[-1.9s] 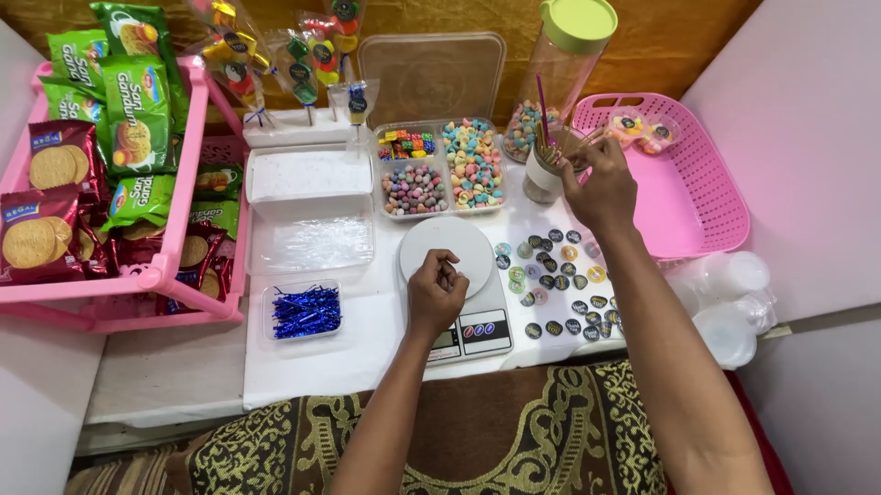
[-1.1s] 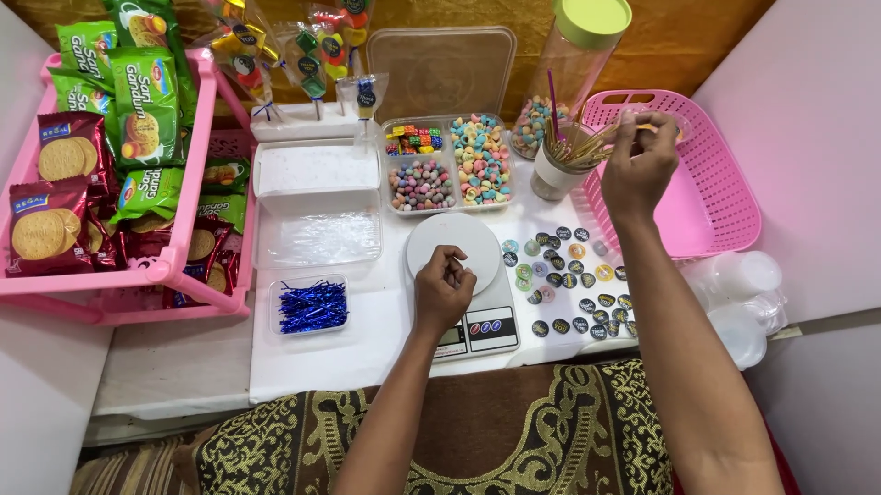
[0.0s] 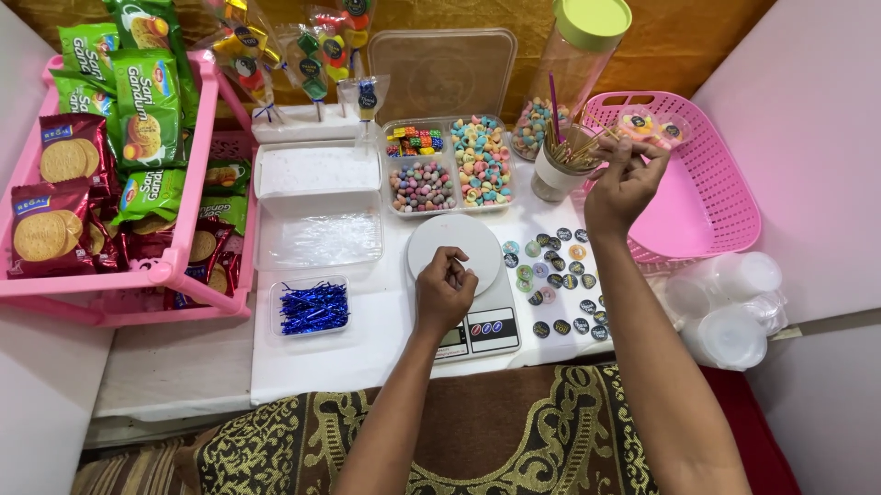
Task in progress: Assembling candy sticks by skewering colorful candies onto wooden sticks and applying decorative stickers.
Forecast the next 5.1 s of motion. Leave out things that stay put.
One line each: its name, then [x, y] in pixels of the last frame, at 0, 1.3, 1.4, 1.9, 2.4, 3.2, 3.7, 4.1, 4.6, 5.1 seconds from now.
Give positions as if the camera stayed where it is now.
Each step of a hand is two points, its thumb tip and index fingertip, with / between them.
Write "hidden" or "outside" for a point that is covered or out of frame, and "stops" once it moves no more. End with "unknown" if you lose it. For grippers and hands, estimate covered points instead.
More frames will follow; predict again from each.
wooden skewer: [600, 143] [463, 253] [461, 253] [461, 255] [460, 255] [464, 256] [462, 255] [462, 255] [461, 254] [469, 253]
left hand: [467, 276]/[465, 264] [459, 252]/[472, 247] [466, 255]/[470, 260] [460, 264]/[460, 281] [463, 265]/[460, 282] [464, 269]/[461, 284] [463, 268]/[460, 285] [464, 268]/[459, 285] [459, 266]/[460, 282] [468, 265]/[468, 280]
right hand: [628, 142]/[630, 145] [480, 268]/[485, 254] [476, 271]/[481, 259] [484, 273]/[476, 270] [486, 272]/[475, 275] [485, 273]/[480, 297] [485, 274]/[481, 298] [485, 273]/[481, 297] [491, 267]/[481, 285] [419, 170]/[417, 161]

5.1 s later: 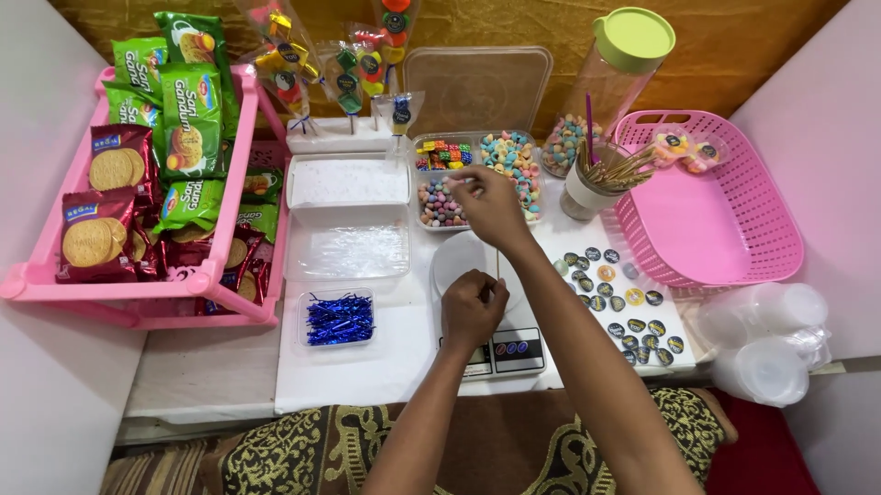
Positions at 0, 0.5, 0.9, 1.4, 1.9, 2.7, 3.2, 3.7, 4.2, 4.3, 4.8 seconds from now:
wooden skewer: [497, 269] hidden hidden hidden [503, 265] [496, 262] [491, 262] [491, 263] [487, 267] [487, 268] [482, 280]
pink-red wrapped candy: hidden hidden hidden hidden [481, 146] [489, 184] [502, 196] [500, 199] [490, 217] [491, 222] [480, 247]
left hand: [495, 282]/[495, 296] [492, 288]/[488, 304] [484, 298]/[489, 309] [496, 283]/[488, 308] [498, 275]/[498, 282] [497, 275]/[498, 275] [490, 273]/[495, 278] [489, 275]/[495, 280] [487, 272]/[492, 277] [487, 271]/[492, 275] [480, 269]/[489, 274]
right hand: [451, 186]/[449, 176] [423, 162]/[431, 164] [420, 156]/[432, 160] [428, 162]/[433, 161] [481, 152]/[480, 144] [487, 185]/[485, 174] [501, 197]/[501, 185] [498, 201]/[499, 189] [491, 220]/[492, 206] [490, 223]/[491, 209] [479, 249]/[476, 238]

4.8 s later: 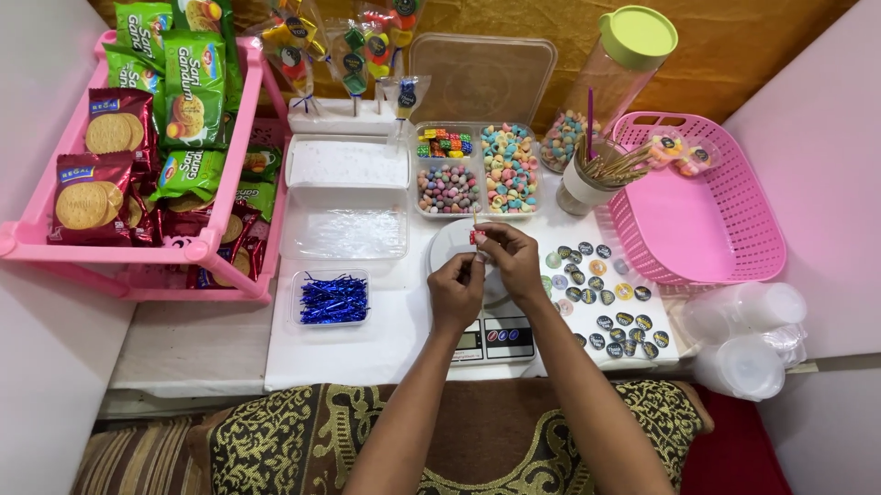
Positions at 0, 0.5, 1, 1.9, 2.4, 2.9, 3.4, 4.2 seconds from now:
wooden skewer: [478, 268] [481, 278] [483, 280] [482, 284] [482, 284] [480, 290] stops
pink-red wrapped candy: [478, 237] [481, 245] [483, 243] [480, 247] [477, 250] [479, 259] stops
right hand: [476, 238]/[474, 227] [480, 245]/[478, 234] [482, 242]/[482, 230] [481, 245]/[476, 235] [485, 247]/[476, 232] [492, 248]/[484, 236] [493, 245]/[486, 241] [496, 242]/[492, 252]

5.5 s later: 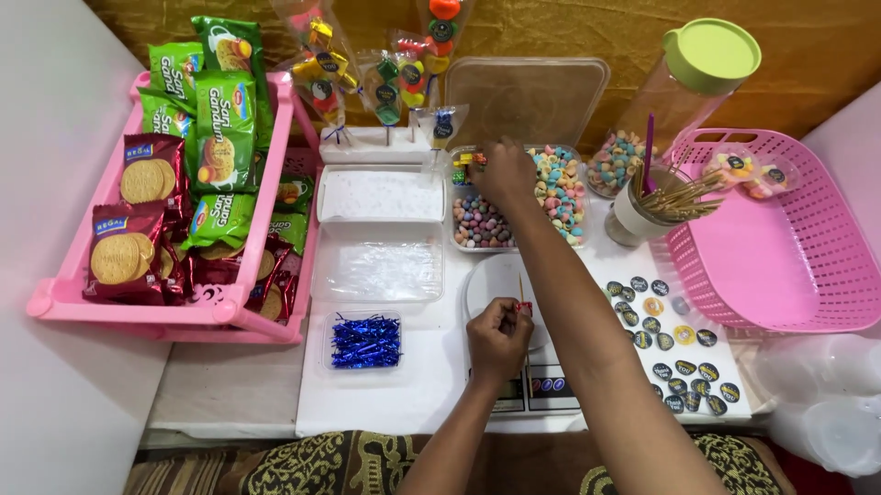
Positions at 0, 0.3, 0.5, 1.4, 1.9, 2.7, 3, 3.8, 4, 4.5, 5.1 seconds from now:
orange wrapped candy: hidden hidden hidden [462, 157] [492, 152] [531, 258] [526, 275] [524, 271] [523, 273] [521, 279] [522, 282]
right hand: [472, 167]/[481, 153] [474, 159]/[475, 153] [471, 160]/[474, 150] [465, 169]/[464, 152] [488, 152]/[491, 134] [539, 252]/[536, 245] [533, 261]/[532, 256] [532, 264]/[529, 259] [532, 266]/[528, 261] [527, 273]/[525, 269] [533, 269]/[524, 270]

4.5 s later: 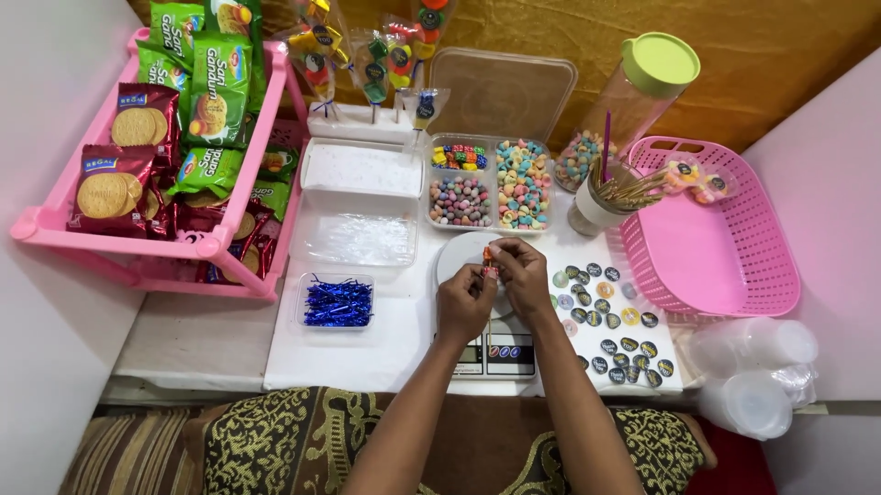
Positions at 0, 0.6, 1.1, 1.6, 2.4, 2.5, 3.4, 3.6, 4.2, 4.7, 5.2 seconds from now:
blue wrapped candy: hidden hidden hidden hidden hidden hidden hidden hidden hidden [491, 148] [495, 219]
right hand: [493, 248]/[492, 246] [499, 246]/[491, 247] [507, 243]/[498, 238] [509, 237]/[500, 231] [491, 165]/[492, 152] [487, 165]/[491, 157] [481, 166]/[487, 160] [481, 164]/[483, 160] [482, 166]/[483, 163] [484, 155]/[482, 146] [504, 218]/[502, 211]

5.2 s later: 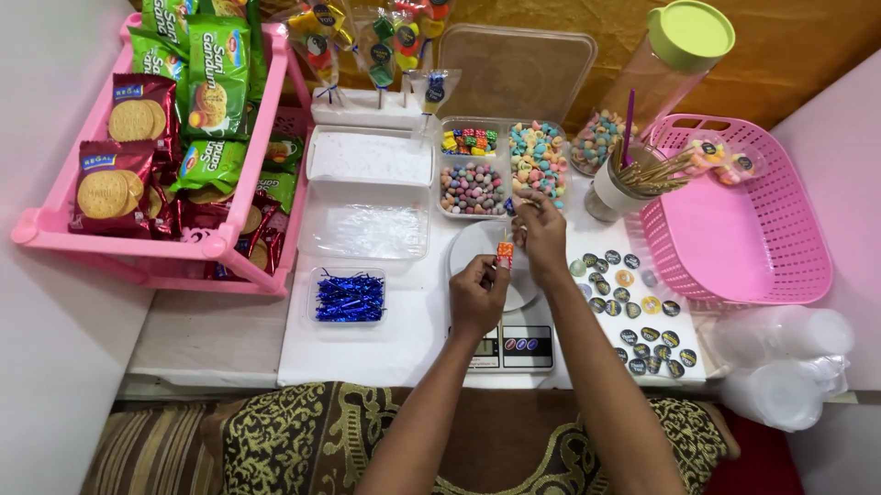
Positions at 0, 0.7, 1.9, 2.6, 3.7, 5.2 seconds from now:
orange wrapped candy: [505, 249] [508, 251] [504, 248] [506, 245] [491, 260] [491, 258]
blue wrapped candy: [509, 206] [509, 224] [505, 234] [508, 229] [486, 248] [483, 248]
left hand: [503, 263]/[505, 270] [508, 265]/[507, 274] [504, 262]/[504, 269] [494, 258]/[499, 260] [511, 287]/[486, 234] [506, 279]/[477, 234]
right hand: [519, 206]/[517, 198] [519, 218]/[505, 211] [513, 224]/[501, 227] [509, 229]/[503, 219] [519, 321]/[525, 295] [529, 309]/[533, 297]

